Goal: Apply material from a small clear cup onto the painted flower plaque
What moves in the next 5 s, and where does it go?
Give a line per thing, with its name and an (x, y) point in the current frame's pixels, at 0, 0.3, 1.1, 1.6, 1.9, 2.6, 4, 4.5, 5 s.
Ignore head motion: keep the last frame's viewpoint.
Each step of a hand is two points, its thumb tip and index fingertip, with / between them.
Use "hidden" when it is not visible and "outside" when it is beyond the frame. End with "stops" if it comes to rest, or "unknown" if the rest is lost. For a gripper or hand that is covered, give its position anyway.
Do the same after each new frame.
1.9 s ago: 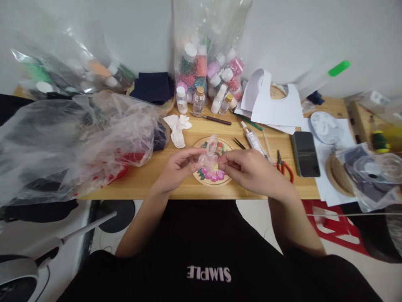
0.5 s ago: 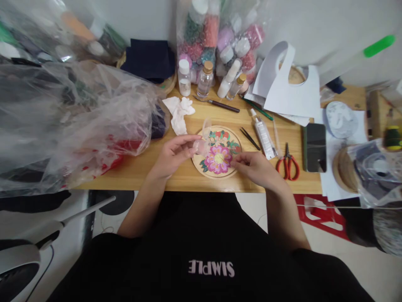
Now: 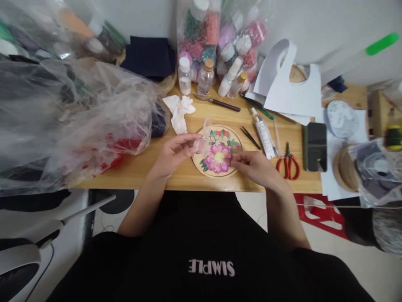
small clear plastic cup with hinged lid: (201, 146) (201, 146) (206, 154) (211, 158) (212, 157) (214, 153) (228, 166) stops
thin applicator stick: (229, 160) (230, 160) (229, 164) (223, 165) (222, 165) (229, 154) hidden hidden hidden
left hand: (199, 149)/(201, 138) (200, 149)/(201, 138) (203, 161)/(207, 147) (206, 161)/(209, 148) (206, 161)/(209, 146) (208, 158)/(208, 144) (224, 175)/(227, 151) (222, 176)/(226, 152) (223, 173)/(228, 154)
right hand: (229, 161)/(234, 170) (231, 162)/(234, 169) (231, 168)/(231, 172) (226, 169)/(225, 172) (225, 170)/(224, 172) (241, 163)/(229, 154) (273, 185)/(250, 183) (262, 189)/(242, 191) (246, 186)/(244, 189)

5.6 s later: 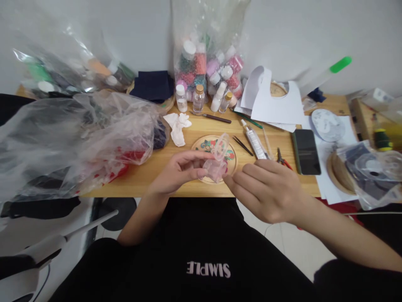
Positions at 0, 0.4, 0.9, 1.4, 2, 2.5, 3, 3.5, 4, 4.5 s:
small clear plastic cup with hinged lid: (214, 169) (215, 168) (199, 159) (192, 158) (194, 159) (199, 161) (203, 165) (206, 165) (194, 157) (193, 156)
thin applicator stick: hidden hidden (231, 169) (222, 170) stops
left hand: (209, 173)/(214, 158) (212, 172)/(216, 158) (196, 166)/(197, 152) (189, 164)/(189, 152) (190, 164)/(190, 153) (194, 166)/(194, 155) (199, 169)/(201, 157) (202, 169)/(203, 157) (190, 162)/(190, 150) (190, 161)/(192, 151)
right hand: (229, 181)/(234, 187) (231, 174)/(230, 182) (237, 170)/(233, 173) (226, 170)/(224, 174) (226, 170)/(224, 172) (227, 172)/(223, 175) (214, 171)/(210, 174) (214, 173)/(212, 176) (230, 170)/(227, 173) (226, 171)/(226, 174)

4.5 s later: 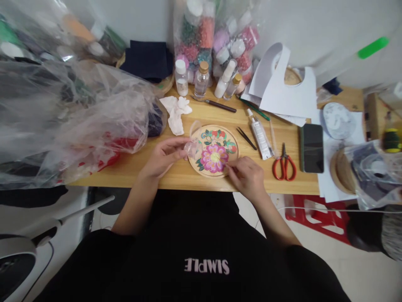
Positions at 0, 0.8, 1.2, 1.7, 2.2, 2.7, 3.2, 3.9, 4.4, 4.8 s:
small clear plastic cup with hinged lid: (192, 148) (204, 158) (205, 158) (202, 153) (196, 149) (196, 150) (204, 154) (205, 155) (198, 150) (198, 150)
left hand: (189, 153)/(191, 141) (199, 161)/(203, 149) (200, 161)/(204, 148) (198, 157)/(201, 146) (191, 153)/(192, 141) (191, 154)/(193, 142) (197, 157)/(200, 146) (200, 158)/(203, 146) (192, 154)/(194, 141) (193, 154)/(195, 142)
right hand: (226, 165)/(226, 168) (223, 168)/(217, 170) (215, 168)/(213, 171) (229, 166)/(224, 169) (227, 167)/(227, 171) (229, 168)/(228, 172) (221, 167)/(215, 170) (225, 168)/(220, 172) (229, 165)/(227, 169) (228, 164)/(227, 168)

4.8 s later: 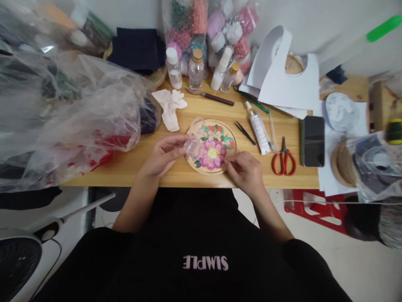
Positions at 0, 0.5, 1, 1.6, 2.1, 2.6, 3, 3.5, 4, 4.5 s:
thin applicator stick: (223, 159) (225, 160) (210, 159) (218, 158) (224, 157) (220, 155) (222, 156) (205, 154) (205, 156) (217, 156)
right hand: (225, 160)/(225, 165) (229, 161)/(226, 165) (215, 162)/(212, 166) (210, 160)/(206, 165) (227, 158)/(226, 163) (223, 158)/(222, 161) (227, 158)/(225, 162) (211, 156)/(205, 162) (211, 159)/(208, 165) (220, 159)/(218, 162)

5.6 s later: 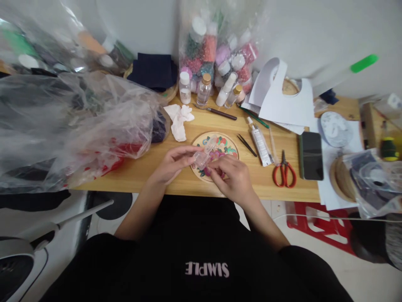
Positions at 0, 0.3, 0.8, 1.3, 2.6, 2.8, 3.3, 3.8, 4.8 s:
thin applicator stick: (218, 165) (217, 165) (222, 166) (224, 166) (221, 166) (221, 165) (221, 165) (224, 165) (209, 163)
right hand: (210, 167)/(207, 172) (221, 168)/(219, 172) (226, 169)/(224, 172) (228, 169)/(226, 172) (228, 169)/(225, 172) (224, 168)/(223, 171) (225, 169)/(223, 172) (228, 167)/(225, 170) (215, 167)/(213, 171)

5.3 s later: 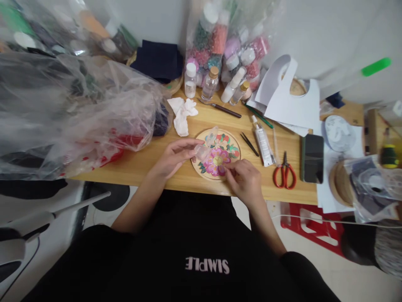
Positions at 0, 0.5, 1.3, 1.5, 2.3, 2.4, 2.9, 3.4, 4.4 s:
thin applicator stick: (221, 164) (221, 164) (223, 164) (213, 160) (223, 164) stops
right hand: (224, 168)/(222, 170) (223, 167)/(222, 170) (228, 167)/(226, 170) (218, 164)/(214, 168) (227, 166)/(225, 170) (227, 167)/(225, 170) (222, 168)/(221, 171) (228, 167)/(225, 171) (226, 165)/(225, 169)

